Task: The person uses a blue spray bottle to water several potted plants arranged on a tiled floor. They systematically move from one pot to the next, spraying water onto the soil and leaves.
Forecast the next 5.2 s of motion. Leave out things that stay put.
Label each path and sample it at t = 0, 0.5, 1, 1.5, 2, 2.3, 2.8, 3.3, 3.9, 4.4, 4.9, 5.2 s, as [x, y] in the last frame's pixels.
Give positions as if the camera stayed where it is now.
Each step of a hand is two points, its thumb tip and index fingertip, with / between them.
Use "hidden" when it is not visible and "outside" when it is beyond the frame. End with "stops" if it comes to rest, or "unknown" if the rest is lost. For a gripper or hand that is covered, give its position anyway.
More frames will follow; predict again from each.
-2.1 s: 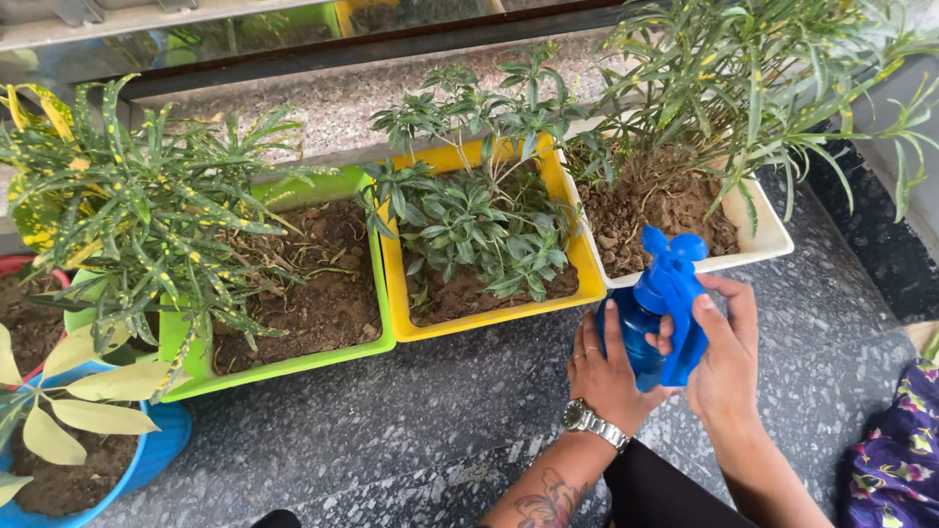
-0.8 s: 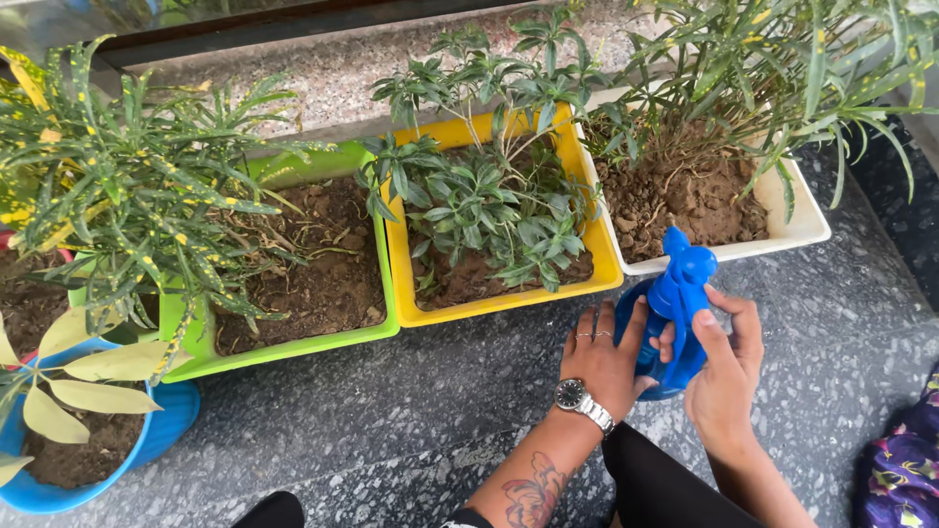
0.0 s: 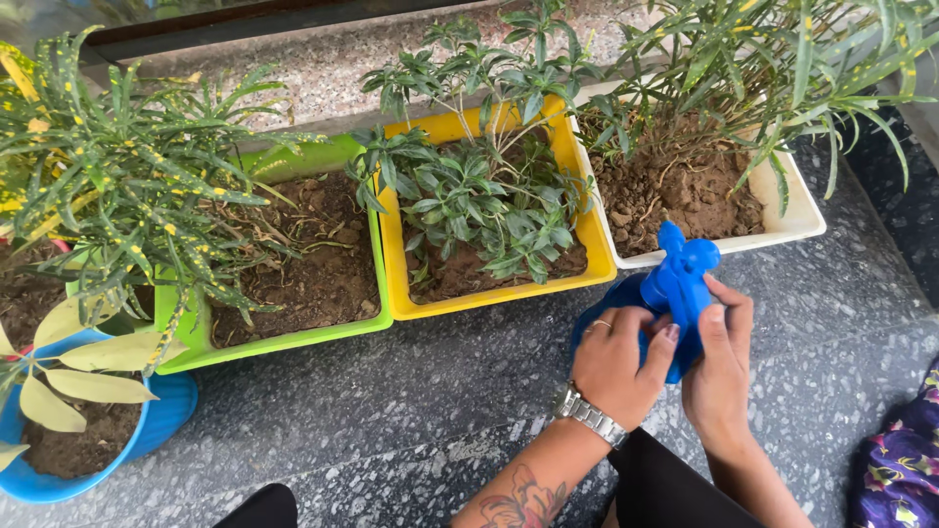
blue pump spray bottle: [657, 301] [654, 303] [642, 315] [637, 327] [637, 309] [633, 308] [630, 314] [632, 314] stops
left hand: [669, 336]/[647, 323] [702, 345]/[665, 311] [707, 365]/[656, 334] [716, 359]/[659, 335] [702, 362]/[657, 335] [698, 362]/[653, 334] [702, 372]/[654, 339] [700, 370]/[654, 338] [699, 371]/[653, 339] [700, 373]/[659, 340] [701, 369]/[658, 344] [701, 368]/[656, 336]
right hand: [715, 309]/[705, 284] [736, 323]/[701, 277] [742, 306]/[753, 250] [679, 299]/[669, 265] [698, 298]/[694, 265] [805, 214]/[819, 202] [794, 245]/[798, 229] [755, 269]/[761, 245] [757, 254]/[771, 239] [757, 275]/[766, 251] [763, 281]/[762, 258] [760, 272]/[753, 253]

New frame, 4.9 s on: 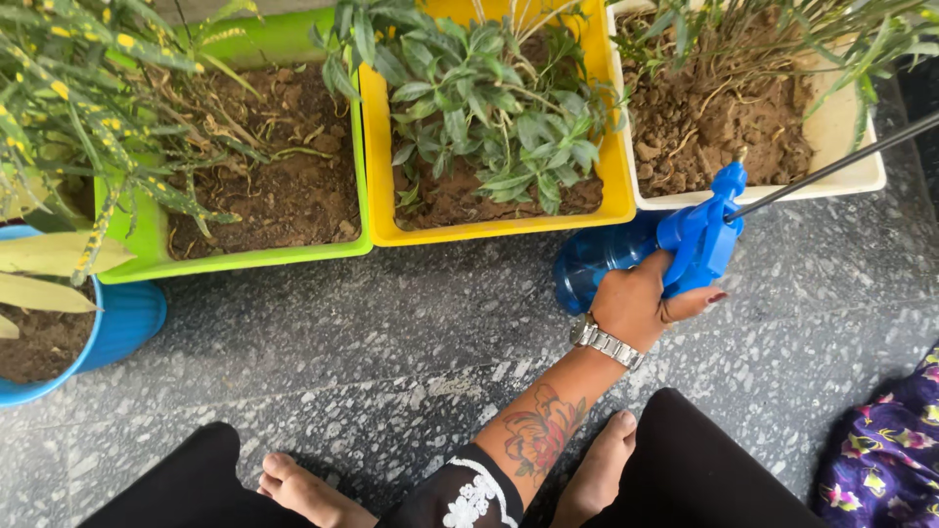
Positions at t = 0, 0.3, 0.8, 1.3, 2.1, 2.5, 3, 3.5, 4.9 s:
right hand: [813, 199]/[818, 170] [811, 187]/[808, 164] [812, 173]/[813, 154] [817, 150]/[812, 135] [743, 193]/[748, 181] [767, 182]/[768, 166] [790, 173]/[794, 155] [756, 186]/[761, 168] [733, 226]/[753, 196]

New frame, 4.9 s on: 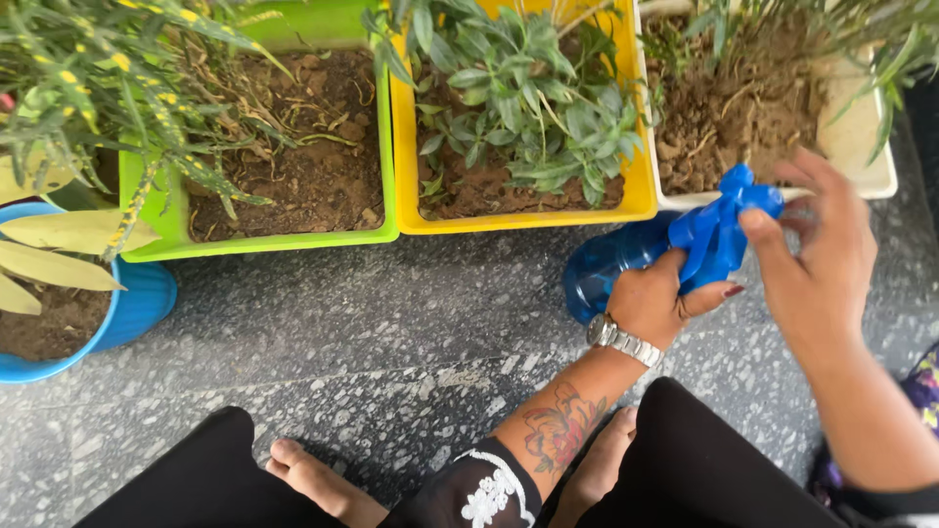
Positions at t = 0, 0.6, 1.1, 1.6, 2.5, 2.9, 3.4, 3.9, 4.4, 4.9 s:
blue pump spray bottle: [663, 243] [689, 253] [687, 245] [682, 243] [684, 245] [683, 242] stops
left hand: [734, 295]/[683, 268] [776, 321]/[725, 283] [745, 276]/[726, 289] [739, 267]/[728, 276] [740, 271]/[726, 284] [738, 264]/[731, 280] [741, 261]/[737, 282] [724, 254]/[734, 275] [720, 256]/[731, 285] [725, 259]/[731, 286]
right hand: [767, 224]/[789, 194] [790, 283]/[746, 273] [769, 274]/[738, 269] [756, 270]/[727, 264] [763, 273]/[732, 274] [762, 261]/[732, 267] [773, 277]/[789, 266] [771, 281]/[769, 286] [729, 286]/[738, 297] [768, 276]/[776, 294]

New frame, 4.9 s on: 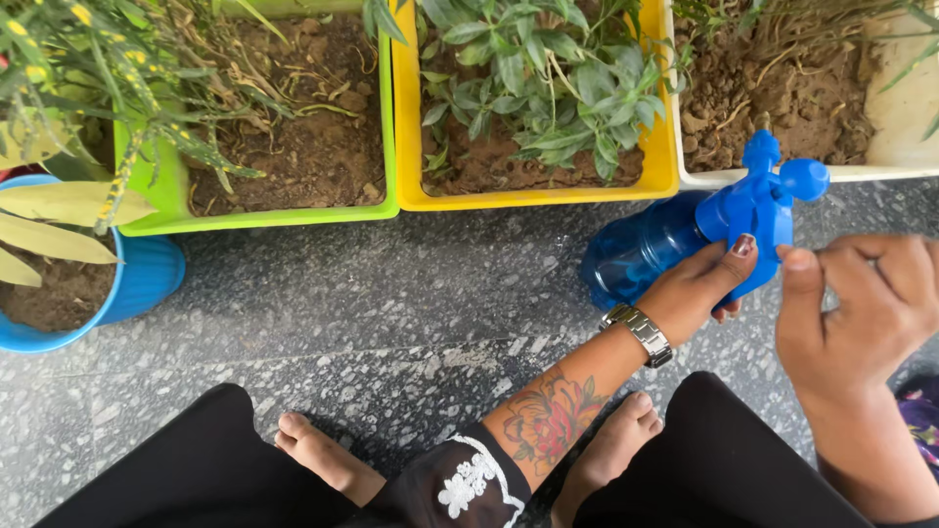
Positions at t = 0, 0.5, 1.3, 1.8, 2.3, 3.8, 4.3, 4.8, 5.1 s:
blue pump spray bottle: [695, 227] [695, 225] [696, 222] [696, 217] [695, 214] [686, 213] [708, 224] [733, 233] [749, 241]
left hand: [746, 247]/[753, 277] [746, 241]/[757, 277] [744, 232]/[758, 268] [742, 229]/[751, 269] [738, 224]/[756, 258] [718, 219]/[737, 254] [752, 258]/[729, 276] [762, 297]/[715, 278] [754, 335]/[695, 227]
right hand: [794, 267]/[802, 287] [781, 272]/[783, 290] [770, 261]/[773, 282] [770, 258]/[778, 280] [754, 258]/[761, 274] [739, 261]/[748, 255] [841, 250]/[740, 248] [840, 251]/[781, 242] [864, 265]/[799, 263]

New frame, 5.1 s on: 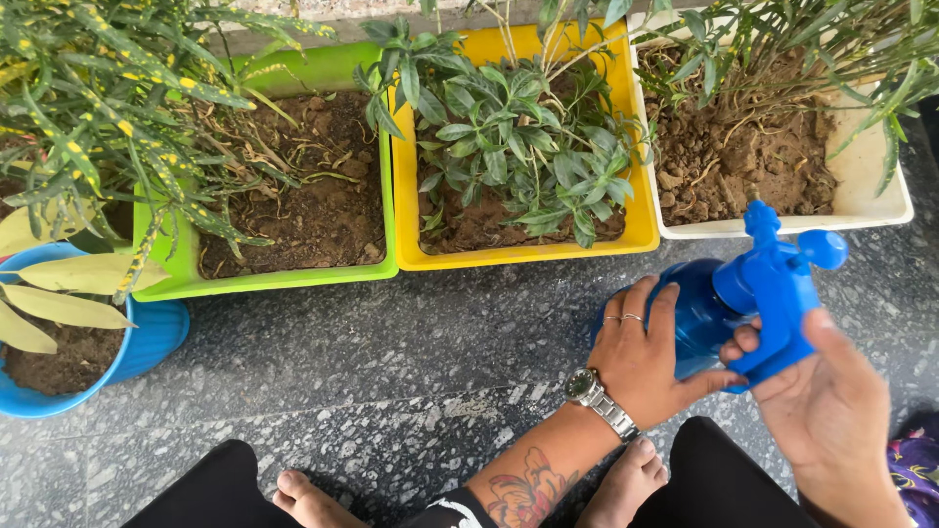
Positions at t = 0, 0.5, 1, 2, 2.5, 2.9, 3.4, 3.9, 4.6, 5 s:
blue pump spray bottle: [719, 296] [732, 304] [729, 302] [728, 307] [722, 312] [725, 311] [724, 308] [729, 308] [593, 341] [554, 350]
left hand: [730, 385]/[670, 283] [702, 401]/[671, 274] [699, 394]/[665, 275] [697, 395]/[660, 275] [700, 409]/[656, 282] [701, 406]/[658, 283] [699, 408]/[655, 282] [696, 401]/[657, 278] [656, 393]/[521, 312] [611, 409]/[492, 330]
right hand: [821, 321]/[765, 318] [864, 327]/[786, 328] [834, 326]/[783, 335] [821, 331]/[764, 331] [819, 332]/[763, 330] [825, 339]/[769, 332] [821, 332]/[773, 333] [814, 333]/[764, 329] [612, 295]/[591, 313] [569, 322]/[560, 338]

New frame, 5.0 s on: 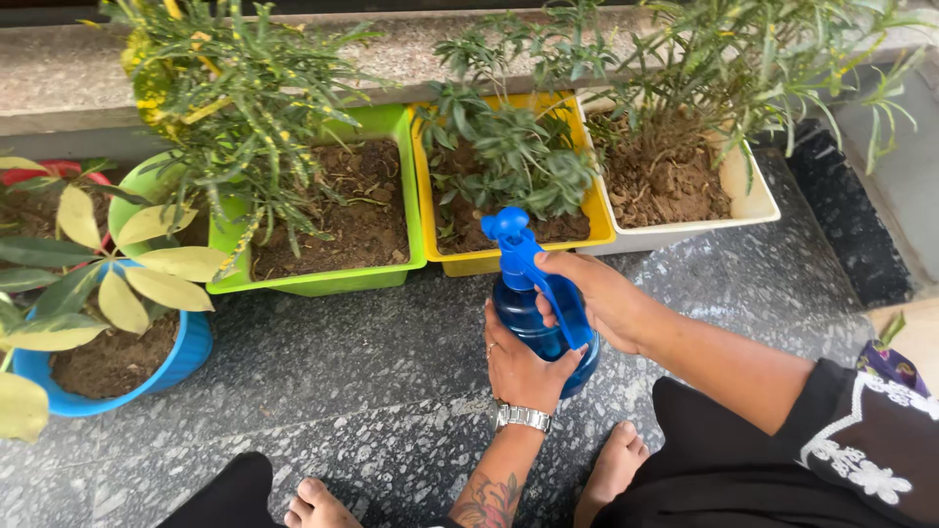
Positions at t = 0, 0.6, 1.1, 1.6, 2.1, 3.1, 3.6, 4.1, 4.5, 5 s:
blue pump spray bottle: [537, 301] [545, 313] [549, 308] [556, 309] [548, 304] [543, 311] [548, 308] [544, 315] [545, 319] [548, 312]
left hand: [584, 352]/[485, 304] [556, 319]/[497, 264] [542, 288]/[511, 255] [589, 276]/[555, 312] [582, 268]/[550, 296] [585, 268]/[552, 293] [587, 274]/[559, 291] [587, 277]/[554, 300] [586, 278]/[553, 307] [586, 273]/[558, 292]
right hand: [548, 260]/[542, 282] [565, 261]/[544, 287] [577, 253]/[554, 269] [584, 261]/[562, 271] [561, 268]/[548, 277] [572, 265]/[552, 275] stops

